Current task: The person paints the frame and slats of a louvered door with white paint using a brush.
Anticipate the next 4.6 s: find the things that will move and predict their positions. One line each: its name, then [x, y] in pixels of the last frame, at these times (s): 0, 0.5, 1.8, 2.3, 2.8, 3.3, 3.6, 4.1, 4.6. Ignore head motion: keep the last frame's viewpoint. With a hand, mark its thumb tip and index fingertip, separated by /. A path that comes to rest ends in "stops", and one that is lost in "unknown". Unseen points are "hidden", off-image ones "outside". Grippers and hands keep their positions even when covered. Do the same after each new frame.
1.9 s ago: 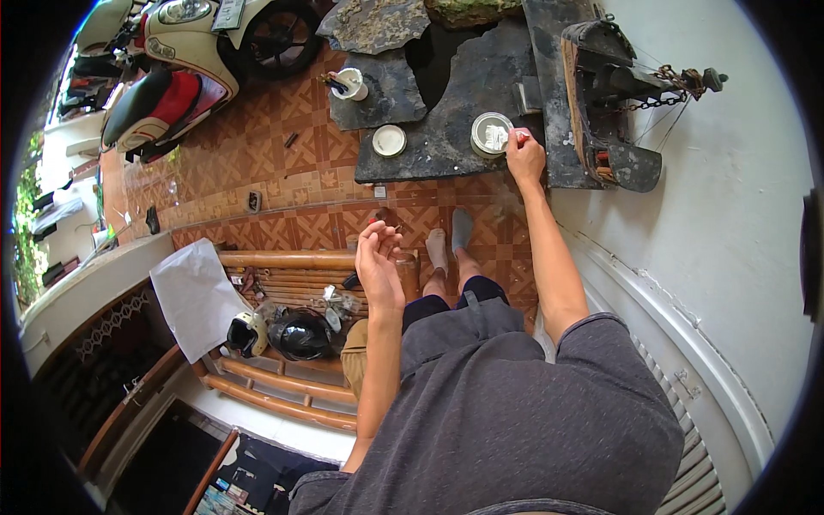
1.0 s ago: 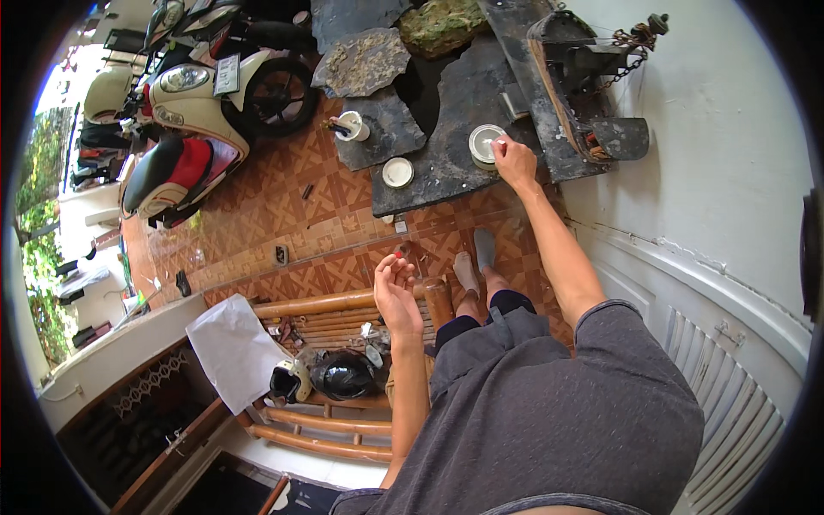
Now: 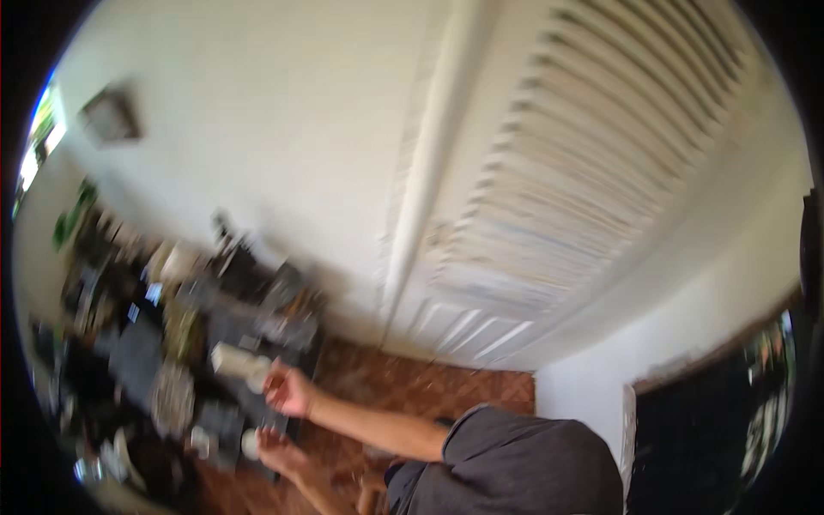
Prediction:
paintbrush with red-tipped handle: [247, 368] [529, 252] [767, 104] [730, 180] [763, 88] [738, 150] [706, 201] [766, 89] [725, 163]
left hand: [255, 441]/[257, 429] [401, 347]/[407, 333] [619, 278]/[620, 270] [598, 274]/[602, 270] [597, 268]/[600, 264] [595, 271]/[599, 267] [601, 274]/[603, 272] [599, 276]/[603, 274] [603, 283]/[606, 282]
right hand: [275, 358]/[274, 372] [556, 275]/[541, 270] [768, 119]/[769, 111] [738, 188]/[738, 181] [771, 97]/[769, 93] [741, 162]/[743, 152] [710, 217]/[714, 212] [770, 101]/[770, 97] [724, 182]/[730, 173]

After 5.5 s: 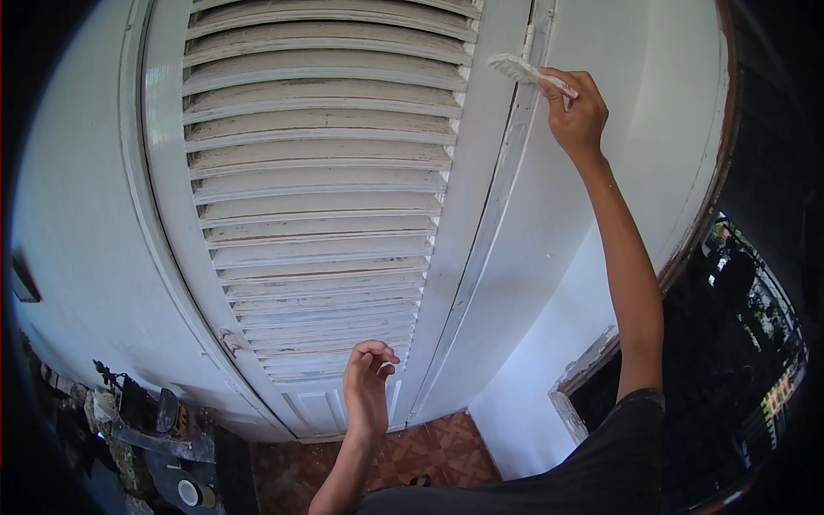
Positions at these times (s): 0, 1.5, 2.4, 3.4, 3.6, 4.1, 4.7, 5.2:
paintbrush with red-tipped handle: [529, 73] [475, 258] outside [479, 137] [459, 223] [521, 69] [458, 286] [525, 131]
left hand: [369, 355]/[381, 350] [398, 368]/[411, 363] [367, 358]/[378, 353] [370, 364]/[382, 361] [374, 367]/[387, 364] [384, 366]/[398, 361] [407, 369]/[421, 365] [400, 367]/[412, 364]
right hand: [540, 87]/[541, 75] [481, 284]/[482, 271] outside [494, 147]/[493, 147] [476, 224]/[478, 224] [518, 78]/[518, 64] [465, 301]/[461, 288] [522, 158]/[526, 139]

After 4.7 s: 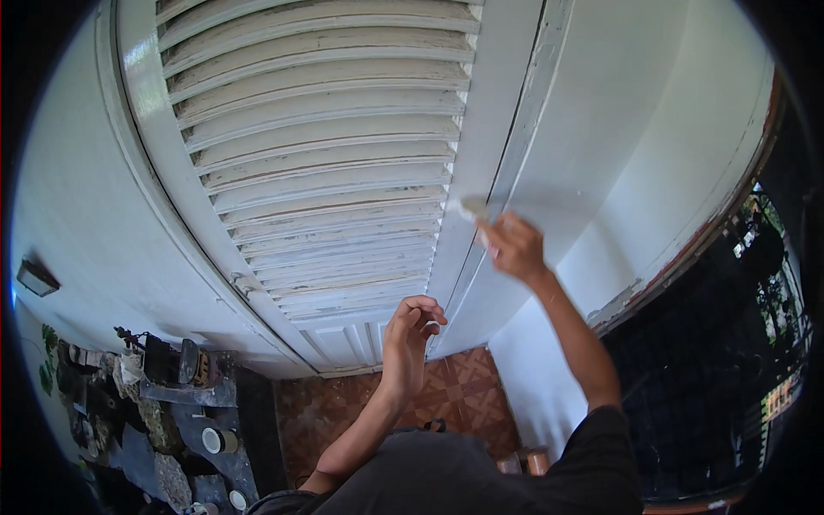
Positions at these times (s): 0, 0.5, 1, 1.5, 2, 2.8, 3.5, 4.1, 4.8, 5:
paintbrush with red-tipped handle: [479, 219] [556, 48] [458, 265] [557, 65] [482, 258] [479, 267] [519, 149] [490, 240] [471, 257] [462, 310]
right hand: [487, 235]/[483, 221] [553, 79]/[557, 57] [465, 281]/[464, 269] [565, 99]/[566, 84] [494, 265]/[495, 263] [496, 271]/[492, 270] [541, 178]/[535, 170] [510, 249]/[502, 247] [490, 271]/[487, 274] [477, 307]/[473, 309]

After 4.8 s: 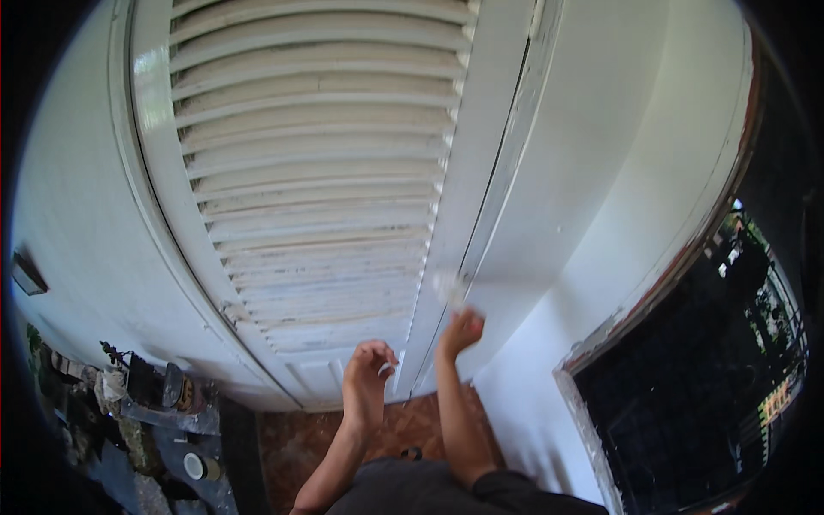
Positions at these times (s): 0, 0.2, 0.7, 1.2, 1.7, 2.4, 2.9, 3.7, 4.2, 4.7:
paintbrush with red-tipped handle: [453, 295] [445, 347] [552, 53] outside [471, 241] outside outside outside outside outside
left hand: [371, 352]/[382, 352] [381, 360]/[394, 358] [379, 358]/[390, 355] [355, 344]/[368, 340] [383, 323]/[397, 321] [343, 319]/[357, 315] [343, 318]/[357, 314] [385, 311]/[399, 306] [380, 321]/[394, 318] [332, 323]/[349, 317]
right hand: [471, 308]/[469, 312] [460, 343]/[456, 345] [583, 77]/[568, 75] outside [498, 236]/[486, 246] outside outside outside outside unknown

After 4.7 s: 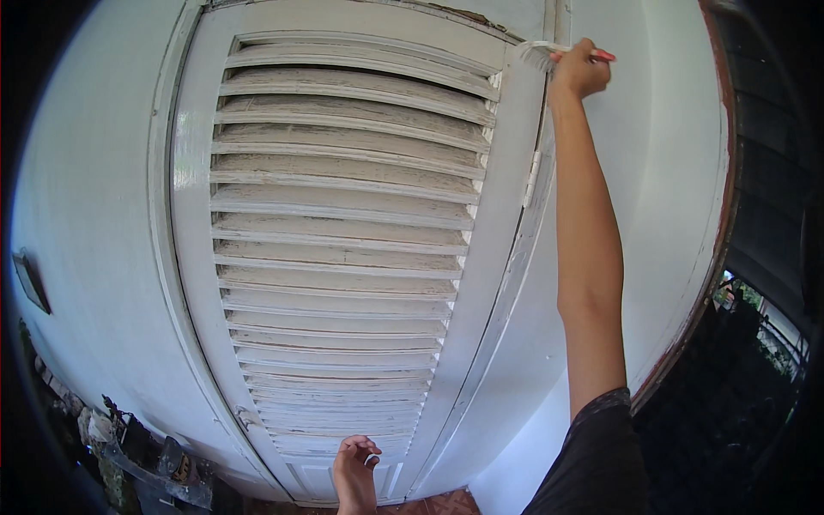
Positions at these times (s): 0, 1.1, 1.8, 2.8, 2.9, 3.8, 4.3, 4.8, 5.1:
paintbrush with red-tipped handle: [547, 48] [567, 147] [548, 138] [533, 221] [533, 205] [550, 105] [518, 259] [549, 102] [544, 74]
left hand: [349, 445]/[364, 441] [381, 463]/[392, 461] [375, 464]/[387, 461] [365, 468]/[377, 464] [363, 468]/[375, 464] [344, 464]/[357, 459] stops
right hand: [588, 45]/[578, 53] [590, 136]/[581, 153] [555, 135]/[560, 145] [542, 204]/[547, 217] [543, 187]/[549, 201] [553, 109]/[557, 117] [523, 255]/[527, 262] [553, 107]/[557, 107] [547, 89]/[552, 80]

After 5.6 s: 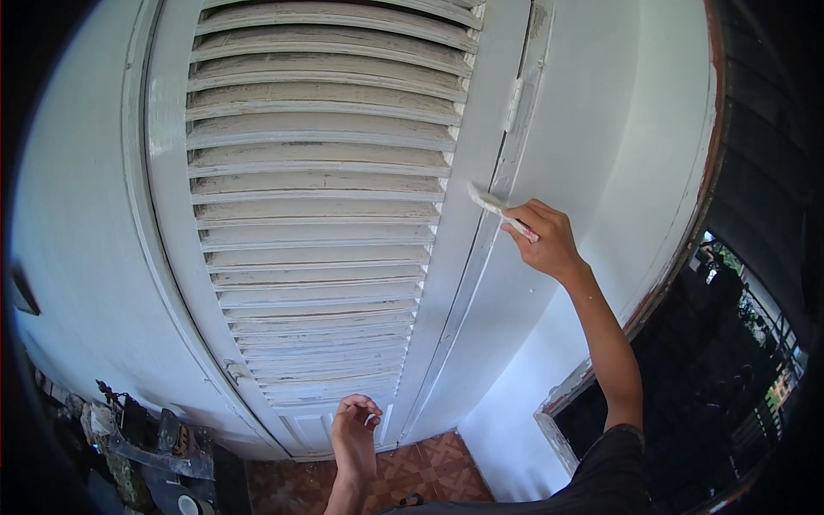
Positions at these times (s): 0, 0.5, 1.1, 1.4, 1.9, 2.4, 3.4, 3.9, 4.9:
paintbrush with red-tipped handle: [497, 209] [525, 54] [517, 68] [476, 251] [539, 28] [495, 127] [515, 78] [469, 217] [513, 13]
right hand: [508, 227]/[512, 214] [544, 50]/[541, 48] [523, 81]/[526, 69] [484, 269]/[486, 260] [558, 26]/[553, 22] [501, 144]/[500, 131] [532, 79]/[529, 74] [480, 234]/[482, 227] outside/[522, 2]

